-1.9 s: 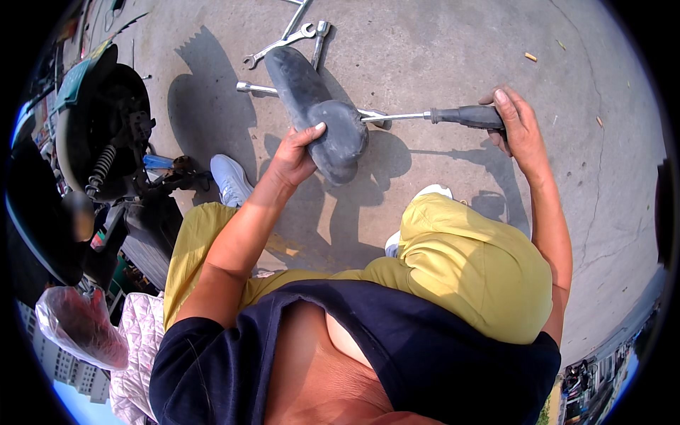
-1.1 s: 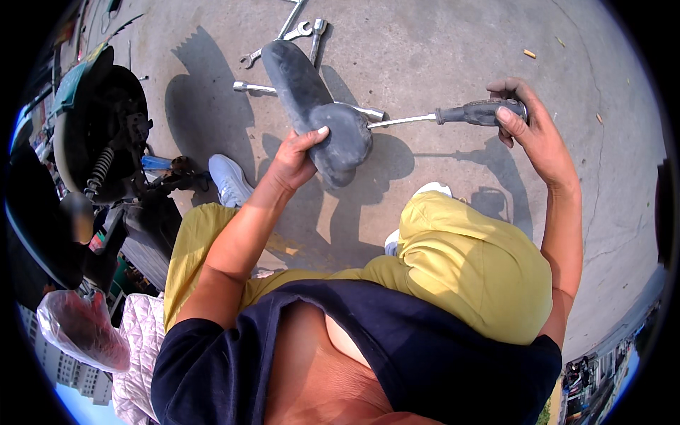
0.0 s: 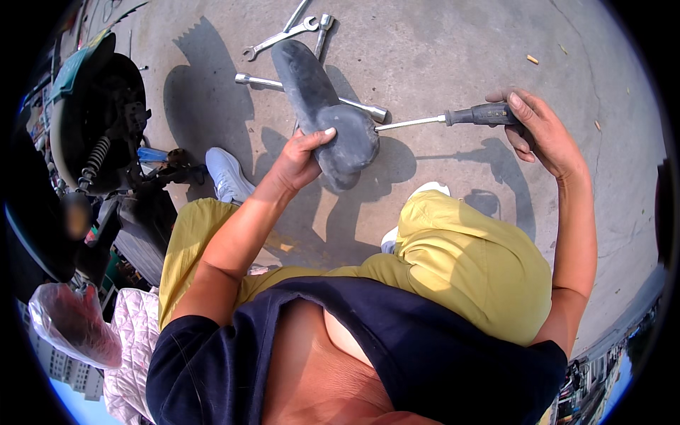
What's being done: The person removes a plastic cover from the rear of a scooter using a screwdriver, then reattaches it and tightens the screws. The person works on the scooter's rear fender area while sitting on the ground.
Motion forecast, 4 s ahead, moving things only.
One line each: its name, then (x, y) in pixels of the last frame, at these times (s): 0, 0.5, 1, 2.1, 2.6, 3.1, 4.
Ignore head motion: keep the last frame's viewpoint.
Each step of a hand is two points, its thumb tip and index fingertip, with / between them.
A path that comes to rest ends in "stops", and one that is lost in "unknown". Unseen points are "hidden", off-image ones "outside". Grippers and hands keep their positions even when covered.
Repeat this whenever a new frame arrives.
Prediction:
dark gray plastic cover: (325, 112) (325, 112) (325, 109) (311, 95) (312, 94) (362, 62) (377, 80)
black-handled screwdriver: (457, 117) (458, 124) (458, 108) (451, 112) (462, 99) (494, 91) (409, 113)
left hand: (331, 131)/(341, 117) (331, 130)/(343, 115) (333, 129)/(344, 115) (322, 116)/(331, 102) (319, 113)/(332, 102) (324, 104)/(337, 91) (353, 87)/(341, 57)
right hand: (507, 104)/(499, 106) (494, 108)/(501, 110) (497, 97)/(498, 95) (496, 105)/(494, 108) (517, 87)/(501, 89) (478, 103)/(468, 99) (408, 138)/(416, 118)

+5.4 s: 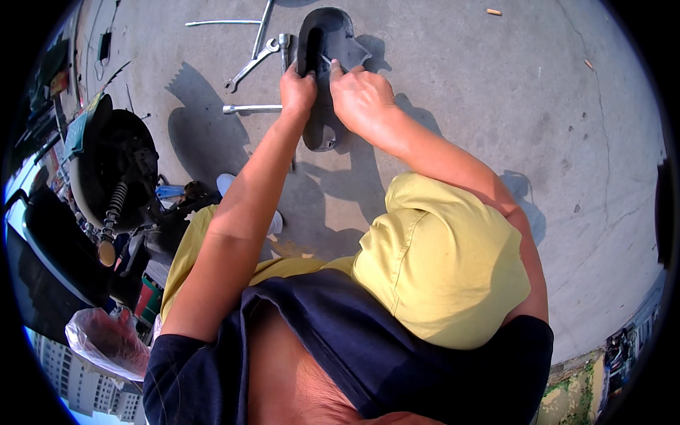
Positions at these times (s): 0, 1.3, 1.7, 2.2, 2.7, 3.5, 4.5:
dark gray plastic cover: (324, 72) (325, 76) (328, 59) (324, 77) (322, 78) (325, 80) (317, 62)
right hand: (347, 89)/(340, 63) (344, 73)/(342, 66) (345, 87)/(339, 66) (347, 74)/(343, 63) (349, 72)/(345, 68) (346, 68)/(349, 72) (344, 80)/(336, 64)

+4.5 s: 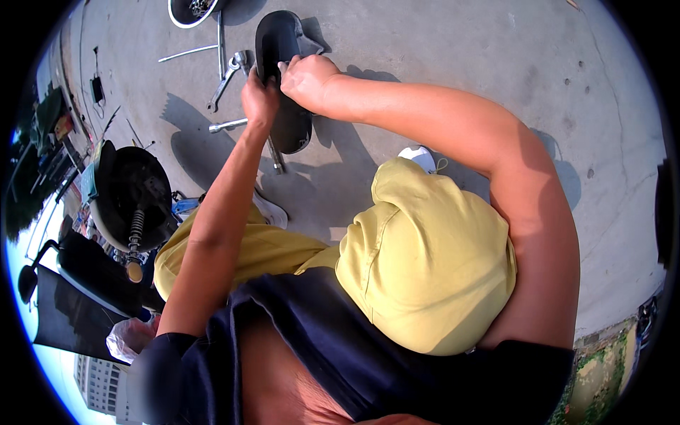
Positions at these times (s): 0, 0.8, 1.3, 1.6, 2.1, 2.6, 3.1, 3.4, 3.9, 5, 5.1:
dark gray plastic cover: (278, 66) (279, 83) (277, 83) (276, 84) (275, 86) (276, 83) (272, 89) (277, 88) (282, 86) (295, 83) (294, 81)
black-handled screwdriver: hidden (279, 61) (280, 61) (279, 58) hidden hidden hidden hidden hidden hidden (303, 59)
left hand: (272, 75)/(264, 66) (272, 71)/(276, 67) (249, 59)/(270, 60) (250, 57)/(270, 56) (253, 53)/(275, 56) (253, 49)/(277, 54) (258, 52)/(277, 61) (263, 47)/(281, 58) (268, 46)/(282, 58) (275, 41)/(271, 55) (276, 42)/(277, 54)
right hand: (300, 81)/(290, 66) (303, 70)/(298, 67) (303, 71)/(295, 65) (303, 72)/(300, 74) (301, 74)/(298, 75) (302, 71)/(298, 73) (295, 76)/(295, 79) (293, 73)/(290, 72) (293, 73)/(296, 69) (299, 65)/(294, 54) (281, 60)/(294, 65)

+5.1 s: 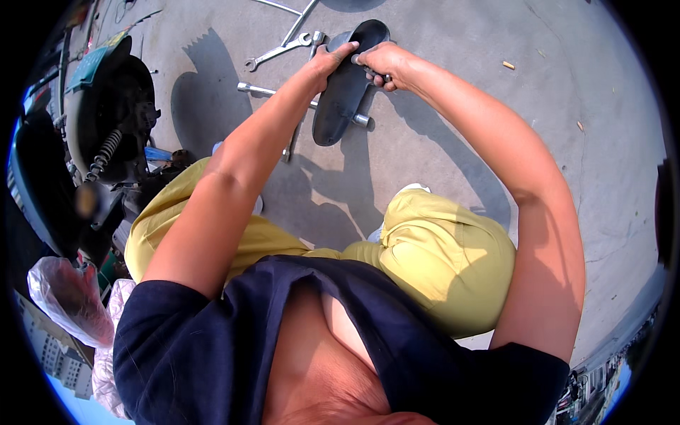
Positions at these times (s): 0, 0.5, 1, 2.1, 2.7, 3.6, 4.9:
dark gray plastic cover: (344, 87) (327, 88) (336, 95) (348, 69) (336, 82) (337, 86) (358, 119)
black-handled screwdriver: (377, 75) (358, 80) (348, 79) (381, 80) (407, 106) (385, 100) (412, 53)
left hand: (357, 47)/(339, 57) (307, 49)/(325, 59) (326, 62)/(340, 70) (343, 52)/(329, 43) (367, 97)/(351, 61) (330, 66)/(318, 49) (327, 86)/(343, 81)
right hand: (359, 65)/(365, 76) (364, 89)/(366, 74) (361, 93)/(362, 92) (383, 96)/(384, 75) (395, 108)/(393, 90) (386, 109)/(388, 98) (388, 81)/(396, 71)

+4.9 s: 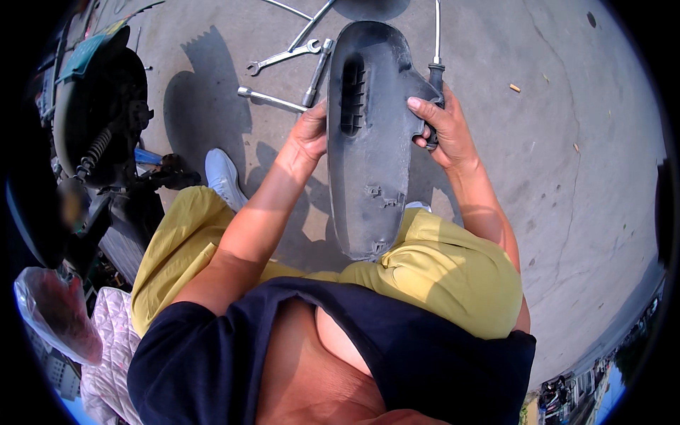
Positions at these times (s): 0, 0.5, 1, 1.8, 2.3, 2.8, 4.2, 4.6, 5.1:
dark gray plastic cover: (371, 136) (370, 128) (308, 96) (212, 137) (194, 149) (174, 111) (148, 127) stops
black-handled screwdriver: (436, 74) (439, 80) (378, 30) (251, 76) (217, 119) (211, 83) (181, 85) (179, 86) (175, 87)
left hand: (339, 98)/(355, 94) (343, 94)/(356, 94) (284, 64)/(296, 62) (208, 136)/(216, 126) (197, 142)/(213, 139) (160, 163)/(169, 148) (134, 176)/(136, 164) (129, 175)/(137, 161) (131, 174)/(140, 160)
right hand: (411, 101)/(416, 90) (412, 96)/(417, 91) (352, 51)/(356, 45) (241, 102)/(255, 92) (205, 123)/(218, 121) (197, 95)/(208, 87) (173, 103)/(183, 91) (171, 103)/(181, 91) (167, 106)/(175, 98)

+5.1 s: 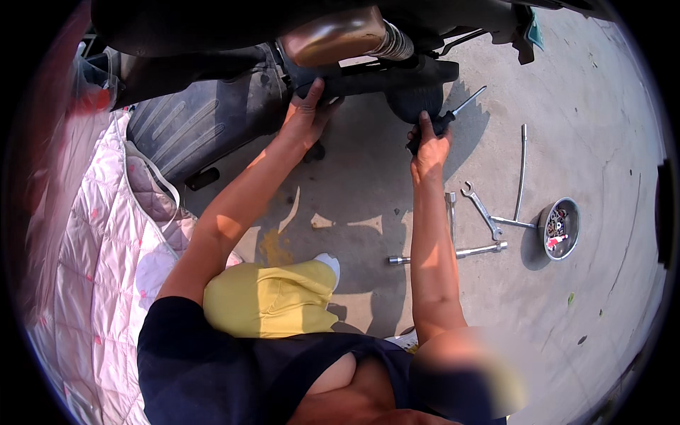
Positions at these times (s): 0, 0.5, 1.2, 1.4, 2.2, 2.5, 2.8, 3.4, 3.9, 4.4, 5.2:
black-handled screwdriver: (446, 119) (445, 112) (444, 103) (445, 100) (358, 166) (337, 152) (348, 157) (446, 101) (440, 109) (441, 105) (445, 97)
left hand: (313, 79)/(326, 76) (317, 80)/(324, 79) (312, 73)/(324, 74) (309, 75)/(321, 72) (301, 79)/(326, 75) (302, 76)/(331, 76) (302, 74)/(329, 75) (307, 74)/(324, 69) (307, 78)/(320, 73) (299, 74)/(315, 72) (292, 76)/(310, 61)
right hand: (422, 112)/(429, 115) (423, 106)/(428, 110) (422, 101)/(425, 103) (422, 100)/(426, 102) (365, 160)/(359, 150) (347, 151)/(333, 146) (353, 142)/(339, 136) (436, 91)/(433, 100) (419, 96)/(420, 107) (420, 92)/(419, 104) (423, 86)/(423, 95)

